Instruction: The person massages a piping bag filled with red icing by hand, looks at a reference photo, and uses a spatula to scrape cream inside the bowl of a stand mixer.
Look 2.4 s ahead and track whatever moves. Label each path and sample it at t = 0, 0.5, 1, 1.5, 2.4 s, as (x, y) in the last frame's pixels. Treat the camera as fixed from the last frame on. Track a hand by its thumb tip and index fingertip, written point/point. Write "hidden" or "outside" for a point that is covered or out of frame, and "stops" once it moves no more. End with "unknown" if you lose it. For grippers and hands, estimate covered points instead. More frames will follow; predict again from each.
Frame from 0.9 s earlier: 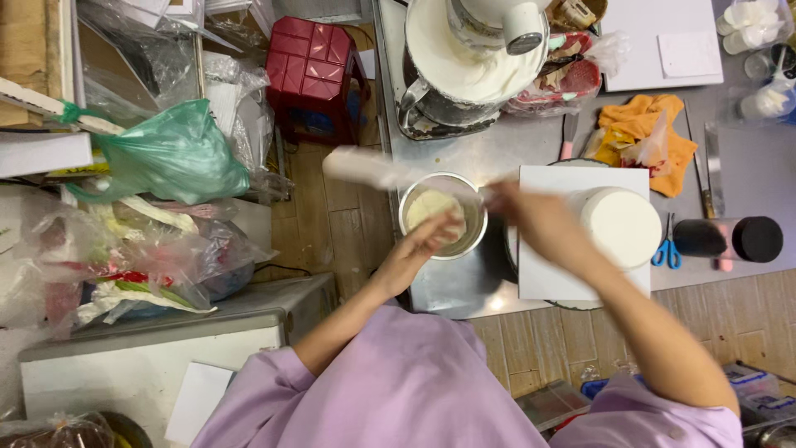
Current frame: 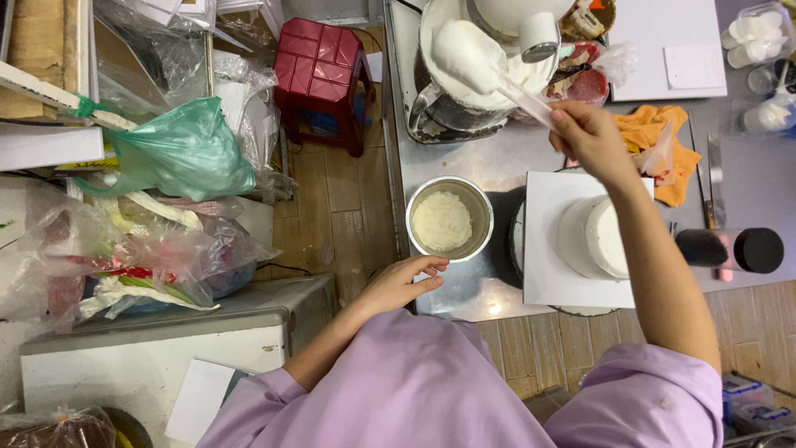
white plastic spatula: (512, 90) (509, 141) (522, 140) (477, 226) (474, 210)
left hand: (440, 281)/(446, 262) (440, 290)/(445, 269) (436, 316)/(442, 288) (429, 256)/(411, 203) (435, 259)/(416, 220)
right hand: (554, 113)/(541, 116) (532, 195)/(528, 165) (526, 176)/(512, 180) (487, 238)/(488, 237) (483, 226)/(483, 219)

